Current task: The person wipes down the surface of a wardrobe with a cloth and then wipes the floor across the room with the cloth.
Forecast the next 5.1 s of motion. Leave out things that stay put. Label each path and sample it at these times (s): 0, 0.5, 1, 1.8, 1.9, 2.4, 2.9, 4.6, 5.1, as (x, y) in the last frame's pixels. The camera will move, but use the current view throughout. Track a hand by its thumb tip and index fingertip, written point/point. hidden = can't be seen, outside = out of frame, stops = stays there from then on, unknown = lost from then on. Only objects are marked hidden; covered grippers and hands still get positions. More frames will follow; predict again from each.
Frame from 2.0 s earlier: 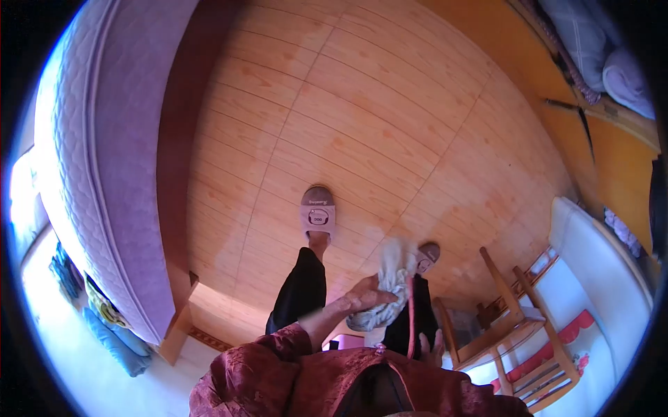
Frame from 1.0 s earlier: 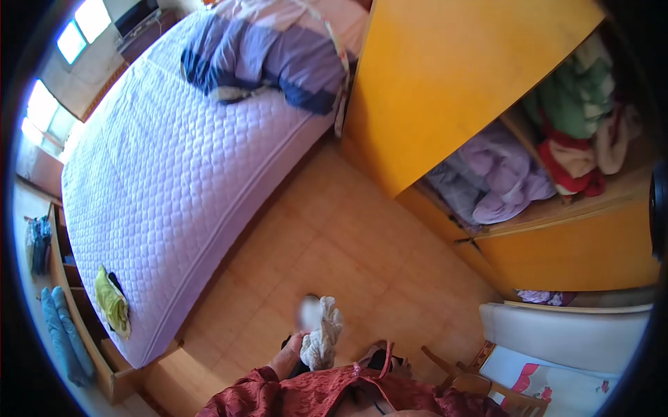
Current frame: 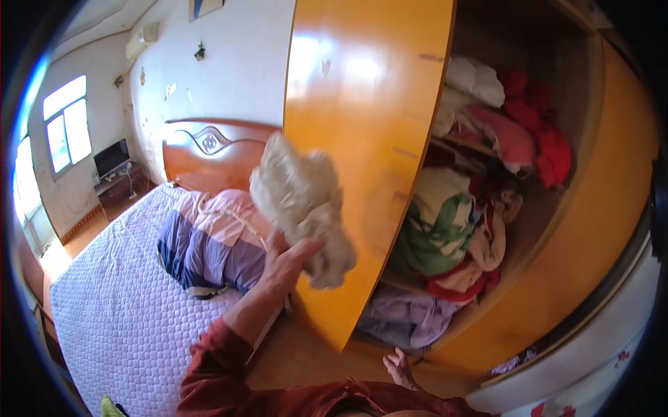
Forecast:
off-white cleaning cloth: (303, 203) (457, 72) outside outside outside (395, 66) (297, 75) (365, 239) (337, 171)
left hand: (318, 243)/(315, 214) (462, 85)/(470, 54) outside outside outside (385, 64)/(389, 50) (289, 58)/(285, 51) (357, 251)/(363, 251) (323, 163)/(325, 151)
right hand: (384, 359)/(398, 349) (381, 271)/(392, 254) (389, 263)/(396, 255) (385, 264)/(390, 259) (386, 266)/(391, 261) (394, 250)/(397, 244) (393, 255)/(397, 248) (399, 251)/(402, 242) (395, 250)/(400, 241)

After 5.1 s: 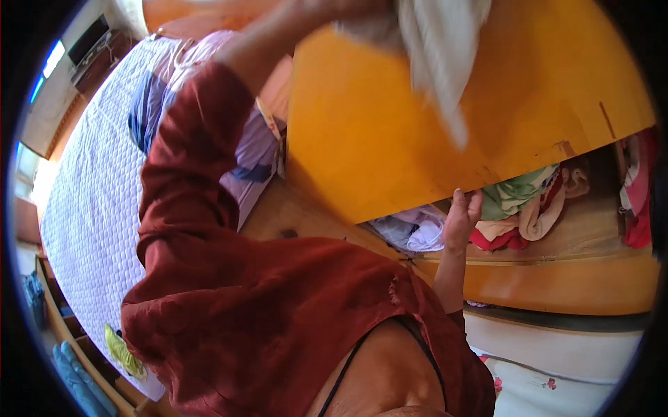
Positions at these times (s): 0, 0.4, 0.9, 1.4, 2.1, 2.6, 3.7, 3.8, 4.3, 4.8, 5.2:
off-white cleaning cloth: (433, 42) (337, 104) (291, 142) (360, 100) (382, 193) (376, 257) (308, 254) (304, 238) (293, 182) (331, 217) (276, 179)

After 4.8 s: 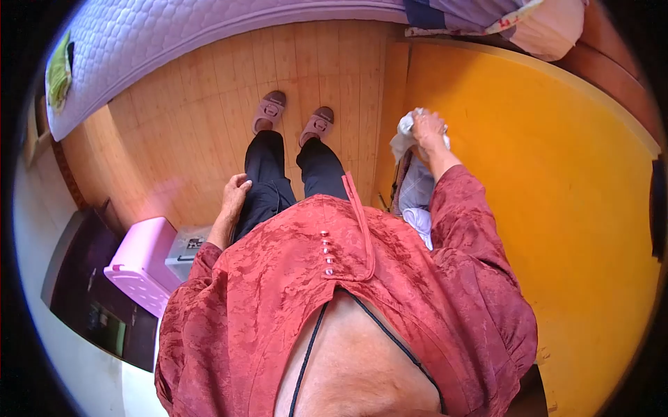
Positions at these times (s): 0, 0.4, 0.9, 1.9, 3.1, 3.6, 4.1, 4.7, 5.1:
off-white cleaning cloth: (414, 131) (430, 42) (400, 127) (407, 85) (367, 163) (357, 102) (381, 96) (391, 48) (383, 103)
left hand: (249, 181)/(245, 174) (258, 188)/(254, 181) (261, 192)/(256, 184) (278, 199)/(274, 197) (219, 249)/(219, 250) (230, 157)/(229, 152) (237, 112)/(235, 98) unknown
right hand: (418, 123)/(416, 117) (439, 45)/(435, 35) (398, 134)/(398, 128) (410, 94)/(406, 84) (370, 168)/(370, 152) (364, 118)/(359, 110) (387, 97)/(385, 91) (385, 54)/(388, 48) (374, 117)/(378, 114)

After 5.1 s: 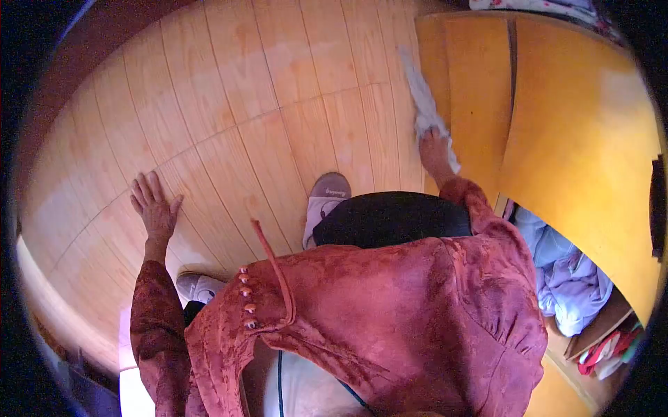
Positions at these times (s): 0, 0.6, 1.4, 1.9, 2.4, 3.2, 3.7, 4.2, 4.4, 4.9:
off-white cleaning cloth: (430, 120) (416, 181) (309, 14) (130, 111) (406, 7) (91, 147) (250, 34) (378, 89) (253, 81) (140, 217)
right hand: (424, 147)/(426, 139) (420, 181)/(428, 176) (269, 34)/(292, 7) (151, 127)/(138, 121) (369, 9)/outside (108, 177)/(94, 175) (283, 80)/(262, 54) (348, 106)/(360, 78) (243, 135)/(234, 101) (158, 212)/(138, 205)

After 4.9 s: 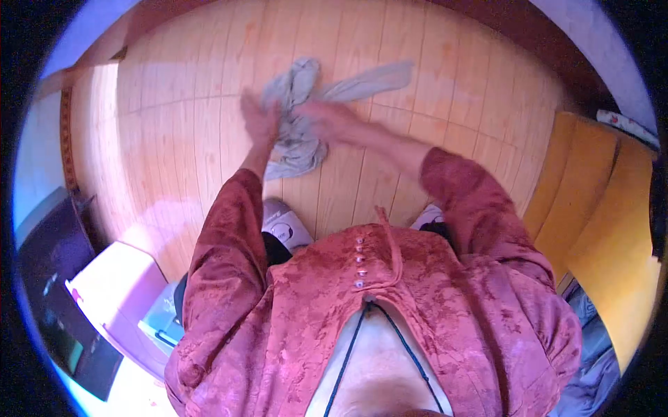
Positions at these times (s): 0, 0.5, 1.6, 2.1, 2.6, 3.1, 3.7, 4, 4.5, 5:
off-white cleaning cloth: (296, 120) (388, 165) (271, 61) (332, 35) (176, 147) (265, 33) (305, 45) (200, 146) (256, 283) (172, 167)
left hand: (280, 104)/(253, 89) (388, 192)/(402, 184) (301, 65)/(276, 52) (346, 11)/outside (171, 146)/(159, 147) (287, 25)/(257, 16) (305, 71)/(302, 40) (212, 167)/(193, 145) (249, 276)/(255, 290) (191, 154)/(174, 157)
right hand: (318, 128)/(302, 110) (452, 83)/(469, 77) (409, 69)/(435, 54) (409, 68)/(434, 51) (413, 70)/(437, 54) (410, 67)/(436, 53) (410, 69)/(433, 55) (412, 68)/(436, 54) (410, 78)/(439, 63) (381, 116)/(408, 78)

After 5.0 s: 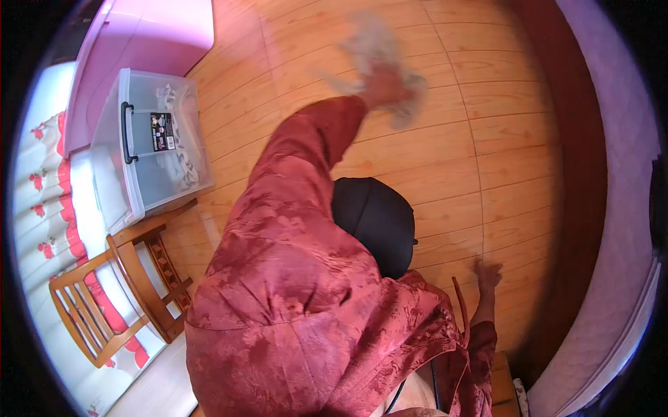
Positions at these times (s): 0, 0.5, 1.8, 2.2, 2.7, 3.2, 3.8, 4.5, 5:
off-white cleaning cloth: (380, 68) (339, 147) (345, 122) (271, 170) (453, 159) (448, 164) (456, 143) (508, 287) (509, 286)
left hand: (408, 97)/(392, 68) (337, 186)/(336, 161) (334, 158)/(338, 133) (286, 176)/(269, 164) (429, 179)/(447, 174) (432, 159)/(449, 156) (445, 163)/(455, 152) (396, 84)/(386, 58) (387, 95)/(364, 49)
right hand: (476, 260)/(501, 263) (477, 262)/(502, 264) (473, 261)/(495, 264) (468, 259)/(494, 259) (471, 262)/(494, 263) (469, 260)/(495, 264) (474, 251)/(496, 257) (490, 297)/(501, 302) (503, 264)/(508, 274)

